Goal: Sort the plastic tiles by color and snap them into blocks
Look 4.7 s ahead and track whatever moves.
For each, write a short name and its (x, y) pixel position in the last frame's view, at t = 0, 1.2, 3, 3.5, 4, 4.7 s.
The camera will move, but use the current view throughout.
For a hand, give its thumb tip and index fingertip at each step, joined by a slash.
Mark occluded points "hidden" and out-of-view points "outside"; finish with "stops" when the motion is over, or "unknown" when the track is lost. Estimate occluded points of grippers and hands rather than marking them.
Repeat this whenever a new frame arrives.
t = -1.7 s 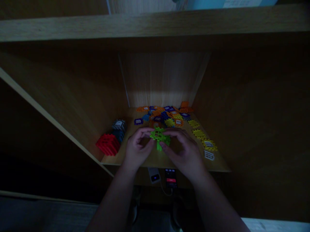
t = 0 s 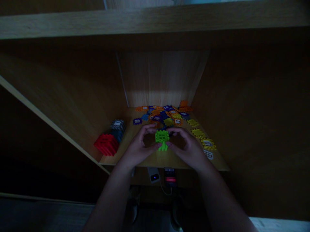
green lattice tile: (162, 136) (162, 136) (125, 131) stops
stack of green tiles: (163, 146) (162, 142) (126, 136) stops
right hand: (167, 143)/(168, 131) (166, 149)/(168, 129) (132, 144)/(135, 130) (132, 144)/(135, 129) (157, 141)/(155, 133) (170, 135)/(169, 133)

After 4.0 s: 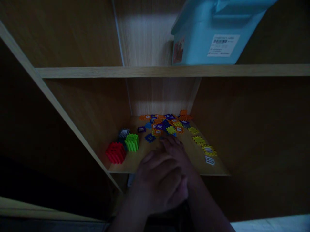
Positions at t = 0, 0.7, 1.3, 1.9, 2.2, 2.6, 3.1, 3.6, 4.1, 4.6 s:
left hand: (176, 170)/(177, 172) (167, 153)/(166, 142) (167, 152)/(166, 144) (165, 150)/(163, 142) (165, 150)/(162, 142) (166, 151)/(160, 140) (165, 150)/(159, 139) (164, 148)/(161, 137) (164, 149)/(164, 139) (163, 147)/(169, 140)
right hand: (162, 148)/(160, 141) (174, 143)/(173, 141) (181, 143)/(182, 139) (170, 146)/(167, 140) (169, 146)/(169, 139) (168, 146)/(170, 139) (167, 149)/(163, 142) stops

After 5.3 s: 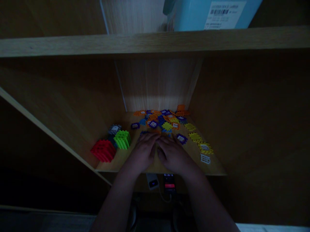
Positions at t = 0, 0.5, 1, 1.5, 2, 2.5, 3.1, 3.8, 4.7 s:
yellow square tile: hidden hidden (157, 137) (156, 137) (159, 141) (157, 142) stops
yellow square tile: hidden hidden hidden hidden hidden (155, 137) (162, 136) (156, 142) (156, 143)
left hand: (153, 146)/(163, 136) (153, 144)/(158, 138) (153, 143)/(156, 137) (151, 142)/(153, 132) (156, 147)/(158, 145) (152, 142)/(154, 142) (154, 148)/(154, 140) (148, 147)/(152, 143) (149, 149)/(153, 147)
right hand: (158, 150)/(153, 142) (158, 149)/(154, 139) (158, 149)/(155, 139) (159, 148)/(156, 138) (170, 141)/(170, 136) (164, 148)/(159, 139) (165, 141)/(166, 133) (161, 147)/(158, 139) (161, 148)/(157, 141)

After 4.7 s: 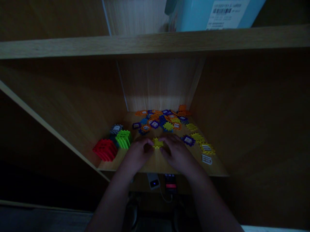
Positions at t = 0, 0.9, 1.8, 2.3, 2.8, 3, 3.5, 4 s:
yellow square tile: (197, 137) (197, 137) hidden hidden (178, 133) (178, 133) (178, 133) (160, 140)
left hand: (150, 148)/(154, 147) (149, 147)/(153, 145) (149, 146)/(153, 145) (150, 146)/(154, 146) (150, 146)/(154, 146) (150, 146)/(154, 146) (151, 145)/(154, 146) (151, 147)/(151, 138)
right hand: (163, 148)/(158, 141) (197, 150)/(195, 145) (190, 141)/(190, 139) (193, 140)/(190, 143) (180, 139)/(177, 138) (179, 140)/(179, 137) (181, 138)/(181, 138) (166, 143)/(164, 138)

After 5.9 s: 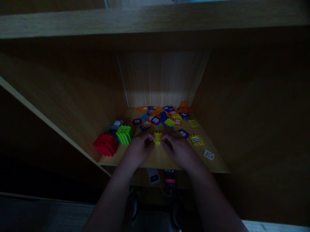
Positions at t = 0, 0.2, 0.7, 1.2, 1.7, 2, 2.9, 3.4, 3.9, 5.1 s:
right hand: (163, 142)/(161, 142) (163, 143)/(161, 142) (162, 143)/(161, 142) (163, 144)/(161, 144) (163, 144)/(161, 144) (163, 144)/(162, 145) (164, 144)/(161, 143) (164, 144)/(162, 142) (164, 144)/(162, 141) (169, 136)/(168, 130)

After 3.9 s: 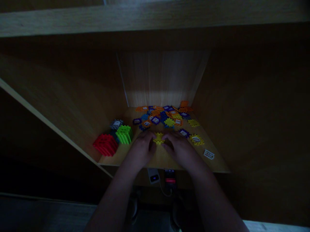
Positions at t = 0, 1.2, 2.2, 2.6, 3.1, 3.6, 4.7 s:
yellow square tile: (169, 122) (171, 122) (162, 131) (157, 137) stops
right hand: (164, 144)/(162, 141) (169, 136)/(168, 130) (165, 137)/(165, 136) (163, 141)/(161, 136) stops

